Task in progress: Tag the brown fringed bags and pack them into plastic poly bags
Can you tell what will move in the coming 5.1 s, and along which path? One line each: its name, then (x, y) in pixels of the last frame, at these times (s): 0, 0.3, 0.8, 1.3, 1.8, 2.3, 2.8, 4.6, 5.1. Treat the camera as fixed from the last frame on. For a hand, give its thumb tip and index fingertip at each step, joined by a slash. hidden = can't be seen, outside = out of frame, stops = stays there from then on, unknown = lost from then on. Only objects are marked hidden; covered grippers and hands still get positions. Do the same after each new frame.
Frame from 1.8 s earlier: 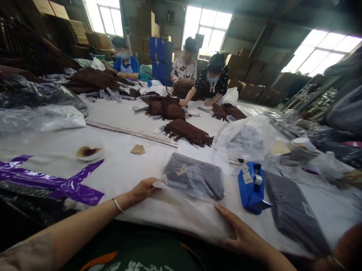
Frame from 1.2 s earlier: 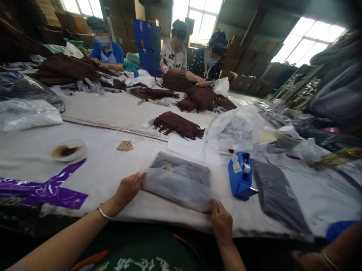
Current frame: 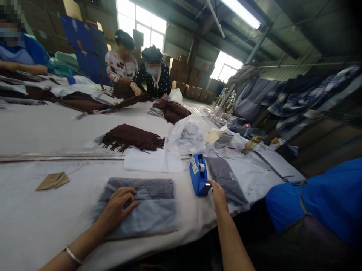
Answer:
translucent poly bag with dark item inside: (140, 206) (141, 206) (140, 204) (139, 208) (138, 207) (138, 208) (138, 207) (154, 192) (154, 192)
piece of clear tape: hidden (214, 187) (211, 190) (211, 191) (157, 191) (165, 193) (156, 195) hidden hidden
right hand: (215, 180)/(210, 181) (219, 188)/(217, 186) (211, 195)/(210, 195) (211, 190)/(218, 183) (160, 204)/(156, 182) (165, 191)/(164, 192) (156, 206)/(162, 198) (161, 209)/(162, 188) (160, 211)/(161, 189)

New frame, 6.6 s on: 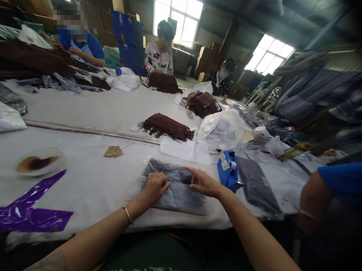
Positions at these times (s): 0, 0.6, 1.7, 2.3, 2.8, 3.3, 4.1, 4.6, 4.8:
left hand: (170, 183)/(166, 184) (170, 183)/(166, 184) (194, 185)/(193, 184) (192, 180)/(190, 183) (190, 188)/(191, 190) (188, 189)/(190, 191) (179, 188)/(182, 178) stops
right hand: (192, 186)/(186, 167) (191, 177)/(189, 175) (198, 180)/(195, 183) (192, 185)/(188, 178) (200, 180)/(189, 178) (192, 184)/(189, 182) (195, 184)/(195, 188) (187, 185)/(191, 186) (192, 183)/(193, 187)

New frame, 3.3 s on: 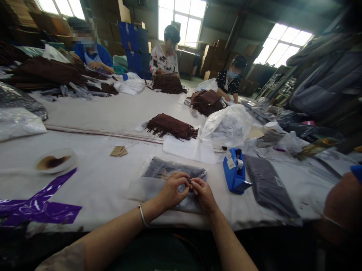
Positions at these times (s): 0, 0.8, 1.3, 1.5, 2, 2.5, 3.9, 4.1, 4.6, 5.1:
left hand: (188, 188)/(190, 189) (180, 187)/(183, 177) (180, 185)/(183, 177) (179, 185)/(183, 177) (188, 187)/(194, 182) (202, 188)/(202, 184) (195, 189)/(195, 190) (193, 195)/(194, 195) (192, 193)/(193, 200) (192, 192)/(190, 191)
right hand: (193, 183)/(191, 181) (195, 183)/(196, 187) (188, 183)/(192, 185) (192, 182)/(194, 186) (203, 183)/(202, 186) (207, 184)/(205, 185) (204, 185)/(205, 188) (200, 185)/(203, 191) (193, 184)/(197, 185) (193, 184)/(196, 185)

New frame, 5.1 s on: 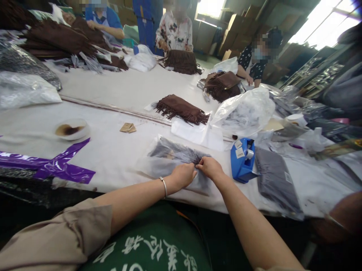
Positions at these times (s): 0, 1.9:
right hand: (198, 167)/(200, 168) (210, 194)/(208, 196)

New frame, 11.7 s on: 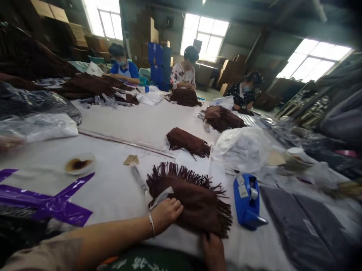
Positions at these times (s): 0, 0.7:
brown fringed bag: (189, 202) (185, 212)
left hand: (179, 208)/(184, 204) (173, 236)/(178, 230)
right hand: (203, 228)/(201, 227) (189, 215)/(191, 199)

